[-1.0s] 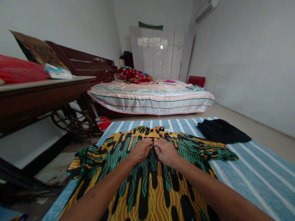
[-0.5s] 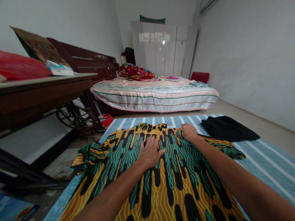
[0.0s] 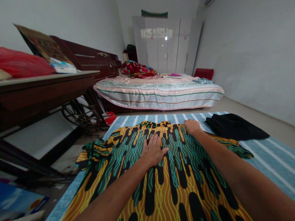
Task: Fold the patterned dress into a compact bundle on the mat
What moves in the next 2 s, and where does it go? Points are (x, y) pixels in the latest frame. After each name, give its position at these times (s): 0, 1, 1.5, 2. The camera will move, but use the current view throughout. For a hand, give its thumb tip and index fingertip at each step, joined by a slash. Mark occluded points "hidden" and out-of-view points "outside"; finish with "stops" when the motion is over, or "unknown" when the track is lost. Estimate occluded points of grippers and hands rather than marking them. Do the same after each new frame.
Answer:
green, yellow and black patterned dress: (160, 187) (155, 185) (154, 192) hidden
right hand: (186, 124)/(186, 124) (153, 127)/(153, 127) (146, 130)/(148, 129) unknown

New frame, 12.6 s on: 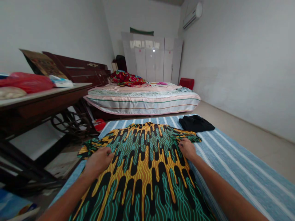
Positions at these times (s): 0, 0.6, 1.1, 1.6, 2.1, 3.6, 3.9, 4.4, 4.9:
green, yellow and black patterned dress: (142, 171) (143, 172) (144, 173) (136, 190) stops
left hand: (111, 153)/(109, 158) (152, 152)/(149, 146) (153, 153)/(149, 147) (159, 161)/(154, 153) (167, 167)/(160, 156) outside/(172, 203) outside outside outside

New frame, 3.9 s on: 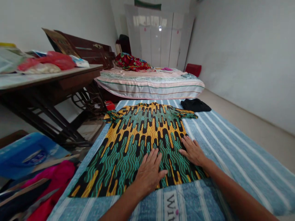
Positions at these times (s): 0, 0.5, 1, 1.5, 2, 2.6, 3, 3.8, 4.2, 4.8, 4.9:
left hand: (166, 173)/(162, 156) (167, 175)/(162, 157) (165, 174)/(162, 157) (165, 173)/(162, 157) (166, 176)/(162, 159) (152, 162)/(148, 149) (117, 153)/(110, 147) (118, 144)/(113, 139) (103, 157)/(113, 152) (98, 175)/(107, 164) (97, 177)/(106, 165)
right hand: (180, 151)/(181, 140) (183, 160)/(183, 147) (175, 180)/(174, 160) (177, 156)/(181, 144) (180, 158)/(184, 147) (181, 161)/(184, 149) (182, 162)/(184, 150) (179, 159)/(182, 148) (178, 156)/(181, 146) (208, 143)/(204, 141) (209, 147)/(206, 145)

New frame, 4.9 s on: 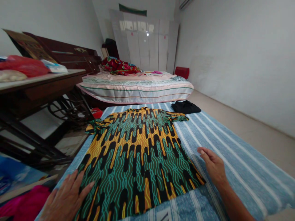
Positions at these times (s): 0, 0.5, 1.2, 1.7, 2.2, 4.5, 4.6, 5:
green, yellow and black patterned dress: (134, 146) (134, 146) (134, 146) (134, 146) (134, 146) (135, 153) stops
left hand: (78, 204)/(90, 186) (73, 210)/(90, 196) (72, 210)/(92, 196) unknown
right hand: (202, 151)/(199, 149) (195, 175)/(192, 164) (188, 184)/(189, 169) (189, 185)/(190, 170) (169, 196)/(166, 178) outside/(85, 194) stops

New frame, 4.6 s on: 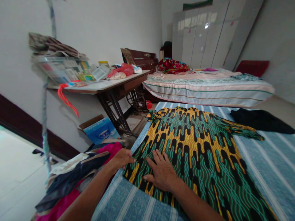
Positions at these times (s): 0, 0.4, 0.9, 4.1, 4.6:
green, yellow and black patterned dress: (189, 147) (188, 148) (188, 149) (180, 136) (180, 136)
left hand: (138, 161)/(132, 161) (134, 163)/(127, 163) (129, 169)/(123, 168) unknown
right hand: (144, 177)/(147, 158) (143, 178)/(147, 159) (138, 186)/(142, 164) (204, 136)/(209, 128) (206, 138)/(211, 131)

